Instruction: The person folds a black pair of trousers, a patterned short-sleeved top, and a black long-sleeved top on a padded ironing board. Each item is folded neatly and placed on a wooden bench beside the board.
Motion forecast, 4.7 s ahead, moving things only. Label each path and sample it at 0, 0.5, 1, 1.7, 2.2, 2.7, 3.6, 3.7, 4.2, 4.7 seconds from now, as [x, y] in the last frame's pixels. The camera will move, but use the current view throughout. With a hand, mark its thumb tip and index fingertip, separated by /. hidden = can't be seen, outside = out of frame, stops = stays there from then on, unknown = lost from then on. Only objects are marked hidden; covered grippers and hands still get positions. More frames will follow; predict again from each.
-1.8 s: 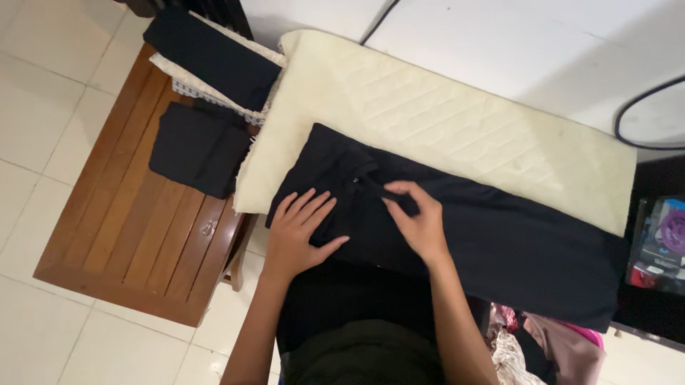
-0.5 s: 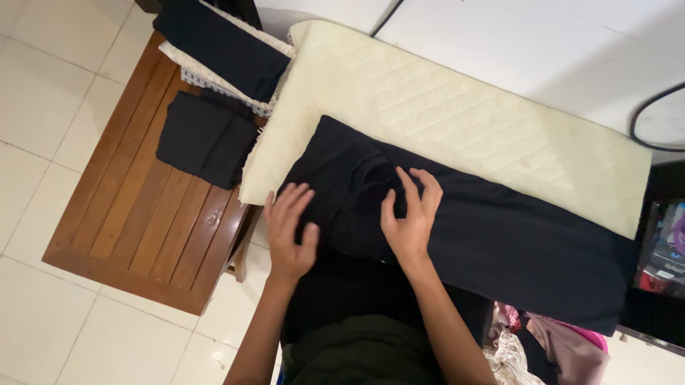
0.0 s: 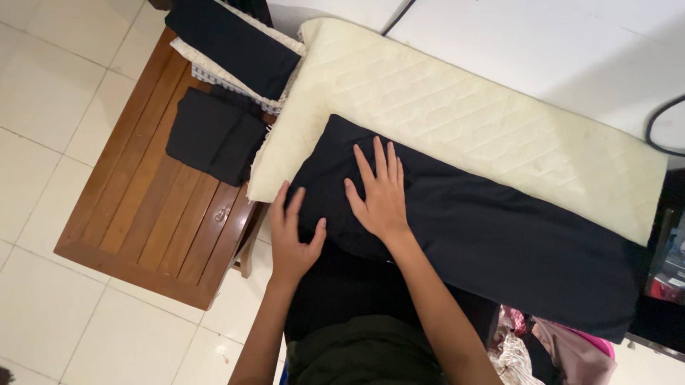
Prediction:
black trousers: [466, 227] [467, 228] [470, 230] [452, 228] [445, 216] [466, 220] [508, 247] [533, 241] [530, 245] [518, 245]
left hand: [321, 220]/[301, 190] [313, 208]/[300, 194] [347, 228]/[322, 189] [347, 222]/[302, 203] [349, 225]/[318, 204] [361, 248]/[343, 228] [399, 272]/[424, 253] [400, 273]/[424, 255] [415, 274]/[416, 238] [431, 190]/[445, 165]
right hand: [347, 181]/[357, 145] [355, 185]/[381, 151] [359, 184]/[384, 155] [377, 154]/[381, 121] [380, 153]/[362, 141] [395, 152]/[382, 143] [490, 162]/[492, 145] [462, 189]/[466, 165] [458, 194]/[471, 166] [412, 232]/[437, 202]

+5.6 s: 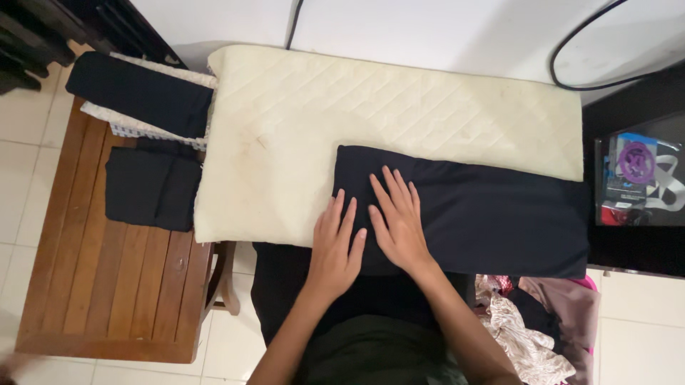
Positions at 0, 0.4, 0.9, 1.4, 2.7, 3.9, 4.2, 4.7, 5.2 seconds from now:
black trousers: [455, 219] [456, 216] [461, 215] [458, 219] [450, 219] [422, 206] [421, 209] stops
left hand: [363, 232]/[353, 200] [361, 240]/[349, 205] [347, 226]/[343, 202] [352, 229]/[329, 202] [357, 182]/[348, 161] [299, 179]/[282, 158] [287, 174]/[277, 165] [294, 237]/[270, 223] [304, 235]/[289, 238]
right hand: [373, 210]/[375, 177] [363, 196]/[375, 158] [373, 198]/[382, 163] [369, 217]/[379, 181] [367, 267]/[367, 219] [321, 256]/[315, 218] [321, 256]/[316, 218] [327, 252]/[327, 218] [331, 217]/[332, 204]

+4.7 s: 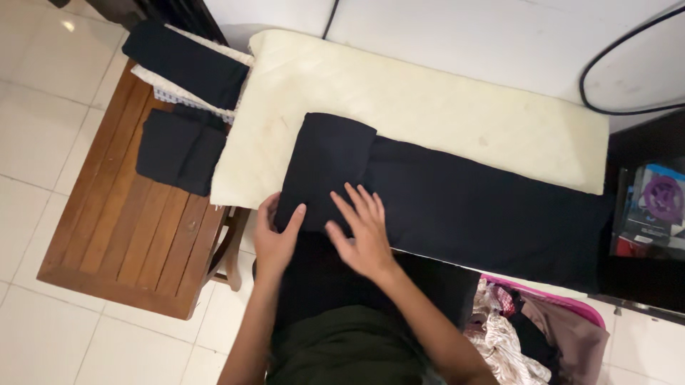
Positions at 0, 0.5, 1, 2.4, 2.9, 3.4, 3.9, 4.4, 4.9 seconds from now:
black trousers: [428, 203] [429, 205] [443, 202] [460, 203] [452, 205] [460, 199] [457, 204] [440, 197] [391, 185]
left hand: [301, 208]/[281, 194] [310, 209]/[296, 213] [322, 217]/[294, 211] [384, 248]/[384, 224] [396, 248]/[404, 218] [390, 211]/[370, 184] [405, 187]/[381, 180] [364, 174]/[359, 156] [307, 171]/[288, 151]
right hand: [329, 226]/[335, 193] [339, 193]/[342, 180] [356, 159]/[356, 143] [432, 174]/[409, 155] [446, 185]/[448, 166] [441, 205]/[461, 178] [437, 210]/[464, 189] [392, 202]/[419, 174] [339, 196]/[368, 159]

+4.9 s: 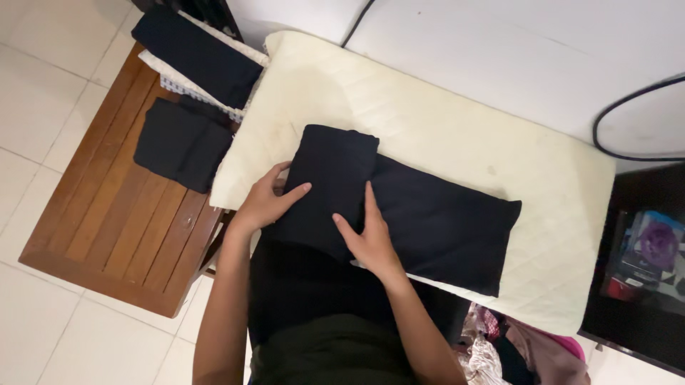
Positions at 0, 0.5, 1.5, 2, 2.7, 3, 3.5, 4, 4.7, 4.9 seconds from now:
black trousers: [391, 211] [371, 208] [368, 208] [369, 217] [365, 209] [386, 208] [385, 208] [385, 209] [367, 202] [369, 200]
left hand: [307, 187]/[290, 163] [307, 189]/[281, 162] [325, 212]/[297, 171] [337, 236]/[290, 197] [337, 234]/[292, 198] [293, 217]/[274, 197] [299, 218]/[288, 217] [321, 229]/[298, 215] [300, 208]/[271, 193] [319, 220]/[279, 195]
right hand: [337, 216]/[370, 181] [353, 193]/[379, 165] [338, 137]/[349, 115] [306, 185]/[292, 156] [326, 130]/[327, 103] [333, 188]/[336, 157] [335, 259]/[347, 222] [325, 255]/[350, 218] [312, 246]/[329, 203] [315, 246]/[332, 202]

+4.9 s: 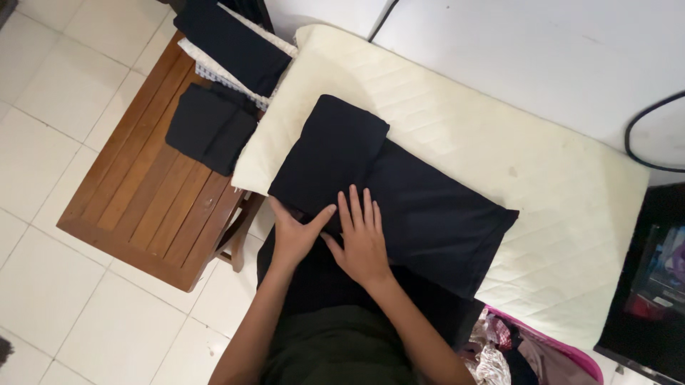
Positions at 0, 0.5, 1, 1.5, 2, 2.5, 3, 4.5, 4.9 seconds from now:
black trousers: [380, 192] [380, 187] [409, 194] [415, 199] [426, 212] [433, 211] [431, 224] [432, 201] [430, 205]
left hand: [330, 209]/[292, 184] [339, 215]/[310, 188] [356, 236]/[344, 204] [361, 241]/[358, 212] [383, 256]/[405, 243] [388, 236]/[392, 221] [394, 228]/[370, 191] [388, 203]/[378, 175] [389, 205]/[376, 177]
right hand: [324, 235]/[343, 192] [387, 211]/[400, 180] [402, 212]/[430, 179] [427, 236]/[462, 204] [438, 242]/[465, 204] [449, 207]/[458, 183] [387, 186]/[382, 161] [397, 222]/[414, 193] [405, 235]/[427, 204]

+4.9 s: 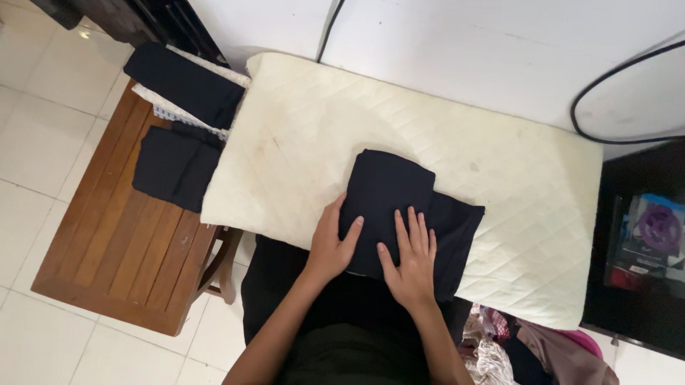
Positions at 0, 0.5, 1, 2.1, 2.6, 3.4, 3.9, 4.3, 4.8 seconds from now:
black trousers: [398, 214] [400, 218] [398, 222] [342, 195] [345, 199] [342, 204] [339, 203] [339, 200] [315, 185]
left hand: [359, 218]/[344, 192] [351, 219]/[341, 198] [366, 224]/[351, 214] [308, 206]/[299, 184] [329, 226]/[306, 201] [345, 255]/[317, 214] [325, 235]/[302, 208] [307, 231]/[288, 205] [287, 221]/[274, 203]
right hand: [380, 245]/[398, 212] [393, 252]/[414, 222] [391, 262]/[418, 234] [351, 256]/[368, 223] [383, 254]/[391, 234] [400, 221]/[417, 222] [399, 223]/[412, 217] [396, 217]/[414, 205] [345, 197]/[362, 179]

